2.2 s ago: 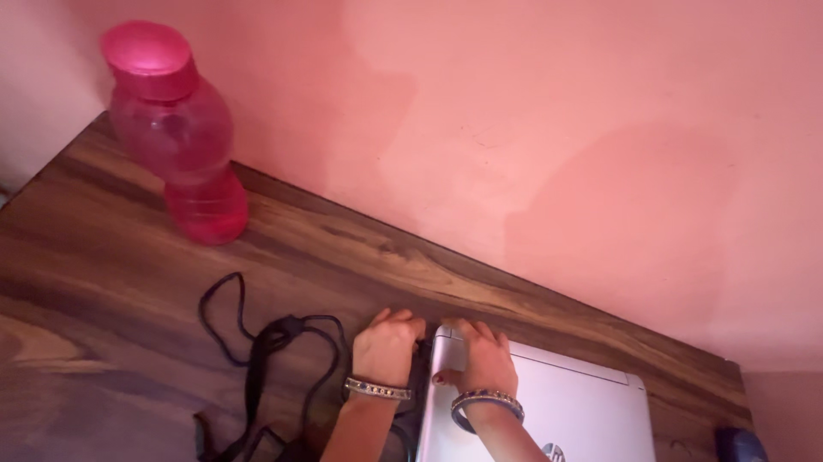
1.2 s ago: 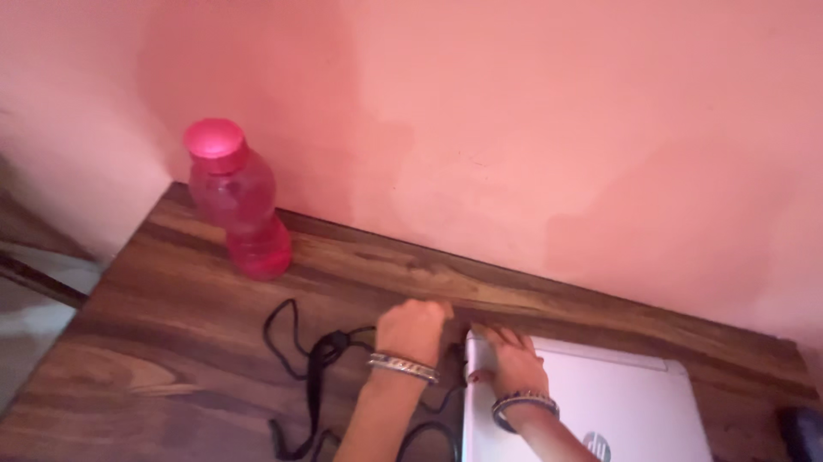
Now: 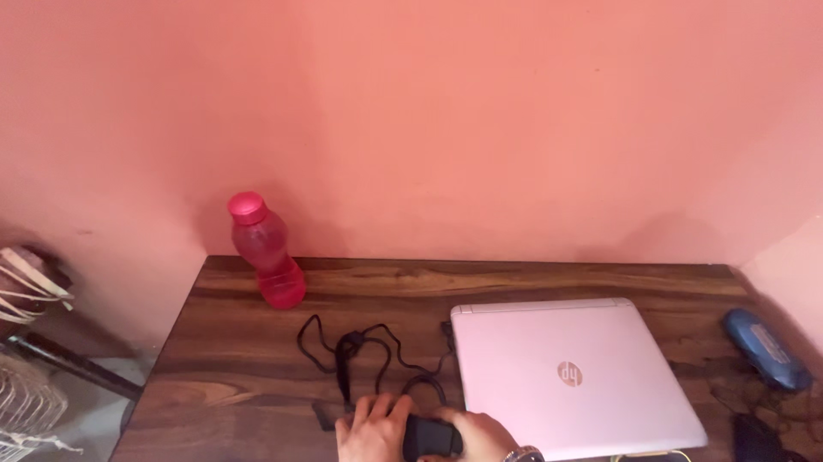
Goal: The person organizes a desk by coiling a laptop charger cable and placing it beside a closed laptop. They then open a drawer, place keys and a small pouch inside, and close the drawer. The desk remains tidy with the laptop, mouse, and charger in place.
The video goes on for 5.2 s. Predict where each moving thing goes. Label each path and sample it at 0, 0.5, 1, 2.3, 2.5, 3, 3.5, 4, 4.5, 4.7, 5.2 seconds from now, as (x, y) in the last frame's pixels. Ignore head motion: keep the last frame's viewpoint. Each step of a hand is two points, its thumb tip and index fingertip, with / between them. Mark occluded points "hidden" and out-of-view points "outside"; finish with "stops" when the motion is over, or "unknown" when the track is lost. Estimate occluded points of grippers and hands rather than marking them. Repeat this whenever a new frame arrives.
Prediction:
black laptop charger with cables: (430, 438) (421, 409) (425, 391) (475, 366) (487, 353) (580, 263) (510, 306) (540, 309) (515, 325) (518, 328) (424, 321)
left hand: (409, 442)/(408, 403) (410, 444)/(401, 360) (436, 417)/(392, 353) (497, 405)/(477, 397) (506, 407)/(485, 413) (411, 391)/(400, 406) (424, 412)/(434, 395) (532, 414)/(514, 374) (437, 311)/(453, 292) (496, 327)/(461, 284) (376, 303)/(386, 288)
right hand: (429, 461)/(432, 419) (446, 416)/(455, 407) (461, 406)/(462, 369) (527, 348)/(497, 383) (531, 336)/(497, 373) (646, 241)/(575, 279) (561, 281)/(523, 327) (576, 285)/(535, 330) (548, 325)/(530, 330) (532, 356)/(525, 328) (558, 409)/(500, 312)

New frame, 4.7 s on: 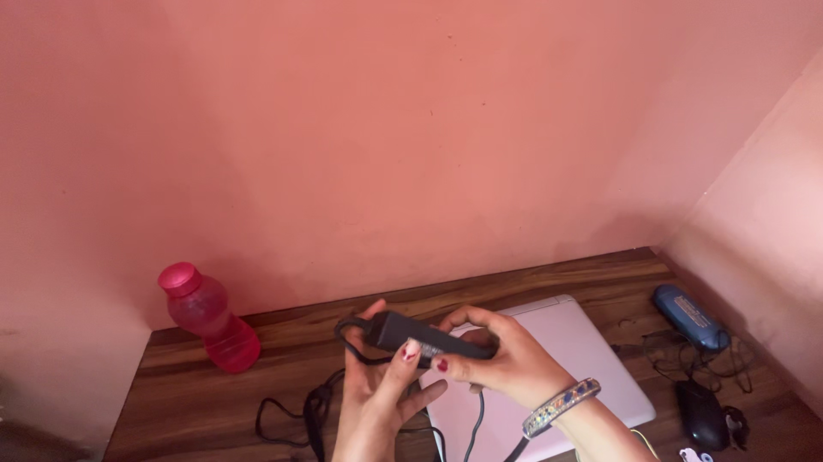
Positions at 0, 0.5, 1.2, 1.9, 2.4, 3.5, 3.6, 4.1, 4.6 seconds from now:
black laptop charger with cables: (431, 341) (344, 354) (300, 353) (280, 346) (291, 367) (282, 418) (280, 416) (285, 383) (363, 271)
left hand: (404, 347)/(379, 312) (288, 348)/(304, 330) (234, 366)/(235, 334) (208, 368)/(247, 327) (253, 374)/(264, 351) (259, 422)/(248, 434) (257, 421)/(248, 431) (252, 387)/(258, 379) (331, 275)/(332, 266)
right hand: (441, 365)/(441, 340) (460, 408)/(414, 330) (396, 424)/(384, 413) (408, 365)/(414, 407) (413, 391)/(412, 369) outside outside (424, 376)/(410, 350) (513, 275)/(498, 243)

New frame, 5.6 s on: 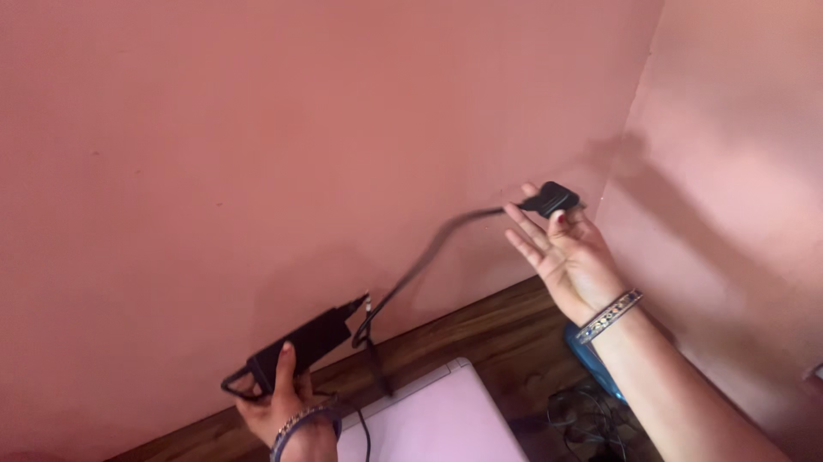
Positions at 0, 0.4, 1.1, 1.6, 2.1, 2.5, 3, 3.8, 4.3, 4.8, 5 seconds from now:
black laptop charger with cables: (301, 349) (346, 330) (397, 350) (400, 370) (392, 375) (394, 365) (376, 347) (304, 364) (319, 366) (327, 366) (314, 373)
left hand: (285, 349)/(252, 360) (318, 345)/(299, 357) (372, 356)/(341, 371) (378, 375)/(341, 385) (370, 380)/(335, 389) (372, 380)/(340, 394) (358, 373)/(328, 398) (271, 398)/(274, 393) (287, 397)/(287, 392) (296, 393)/(289, 394) (285, 402)/(285, 398)
right hand: (543, 227)/(541, 206) (546, 244)/(560, 230) (575, 276)/(573, 278) (583, 281)/(576, 282) (553, 291)/(544, 291) (478, 327)/(480, 323) (434, 382)/(429, 375) (536, 320)/(518, 314) (434, 344)/(443, 312) (429, 318)/(430, 315) (461, 298)/(465, 286)

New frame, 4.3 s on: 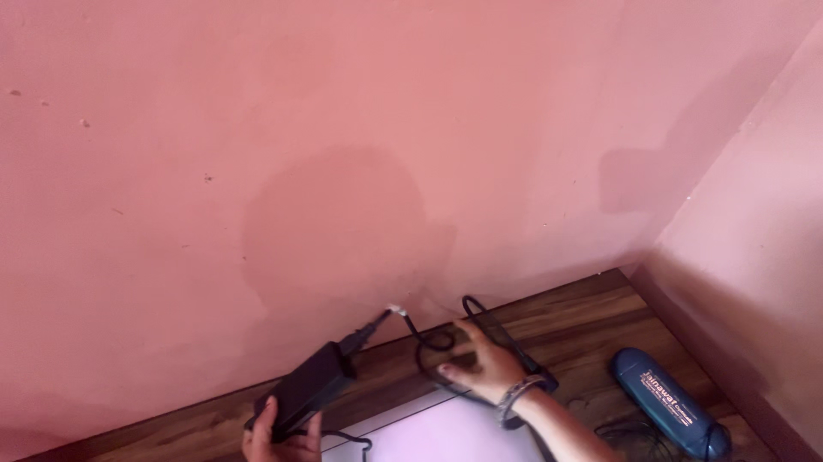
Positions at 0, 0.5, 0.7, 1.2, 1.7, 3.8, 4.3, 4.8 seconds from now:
black laptop charger with cables: (306, 385) (316, 386) (300, 391) (326, 394) (349, 378) (381, 396) (381, 396) (349, 396)
left hand: (269, 402)/(271, 393) (279, 400)/(272, 397) (267, 404)/(268, 399) (298, 405)/(297, 405) (328, 389)/(296, 405) unknown
right hand: (446, 366)/(460, 327) (443, 334)/(445, 327) (484, 315)/(490, 299) (545, 296)/(541, 274) (479, 379)/(473, 359) (105, 344)/(88, 335) outside outside

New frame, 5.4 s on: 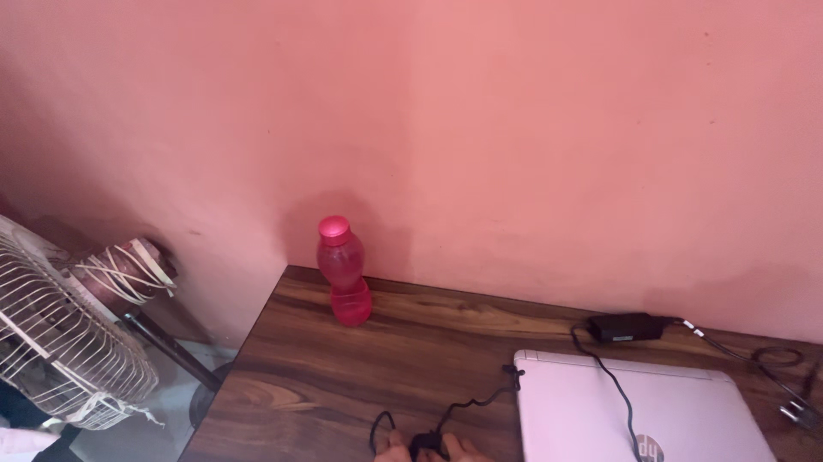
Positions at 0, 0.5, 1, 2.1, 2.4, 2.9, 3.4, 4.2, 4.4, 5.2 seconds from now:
left hand: (423, 442)/(407, 443) (406, 421)/(399, 426) (370, 392)/(384, 390) (457, 412)/(456, 370) (472, 392)/(461, 360) (516, 403)/(519, 390) (472, 310)/(472, 303) (370, 318)/(369, 313) (367, 332)/(367, 328) (372, 355)/(353, 353)
right hand: (394, 217)/(390, 225) (413, 292)/(401, 305) (490, 397)/(464, 410) (516, 429)/(499, 434) (512, 392)/(509, 388) (517, 361)/(513, 351) (493, 367)/(501, 323) (583, 292)/(561, 279) (548, 290)/(526, 268) (486, 343)/(472, 307)

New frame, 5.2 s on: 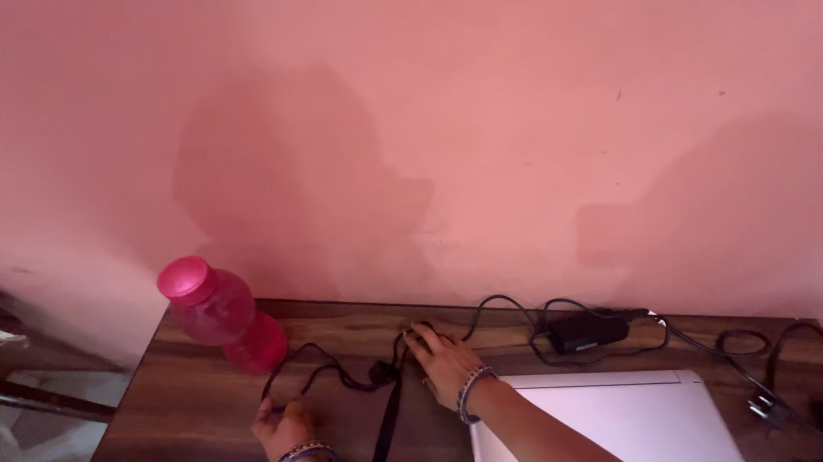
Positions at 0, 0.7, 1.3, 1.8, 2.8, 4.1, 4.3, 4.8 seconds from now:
black laptop charger with cables: (586, 332) (584, 336) (591, 329) (595, 327) (606, 335) (552, 335) (550, 334) (558, 328)
left hand: (296, 399)/(272, 399) (455, 392)/(449, 351) (465, 359)/(462, 315) (577, 353)/(570, 316) (588, 366)/(616, 310) (461, 309)/(466, 308) (399, 289)/(390, 294) (404, 324)/(386, 315)
right hand: (430, 378)/(409, 333) (532, 381)/(526, 349) (577, 381)/(569, 361) (617, 363)/(625, 332) (623, 370)/(650, 313) (569, 352)/(569, 312) (569, 347)/(573, 309) (579, 344)/(583, 304)

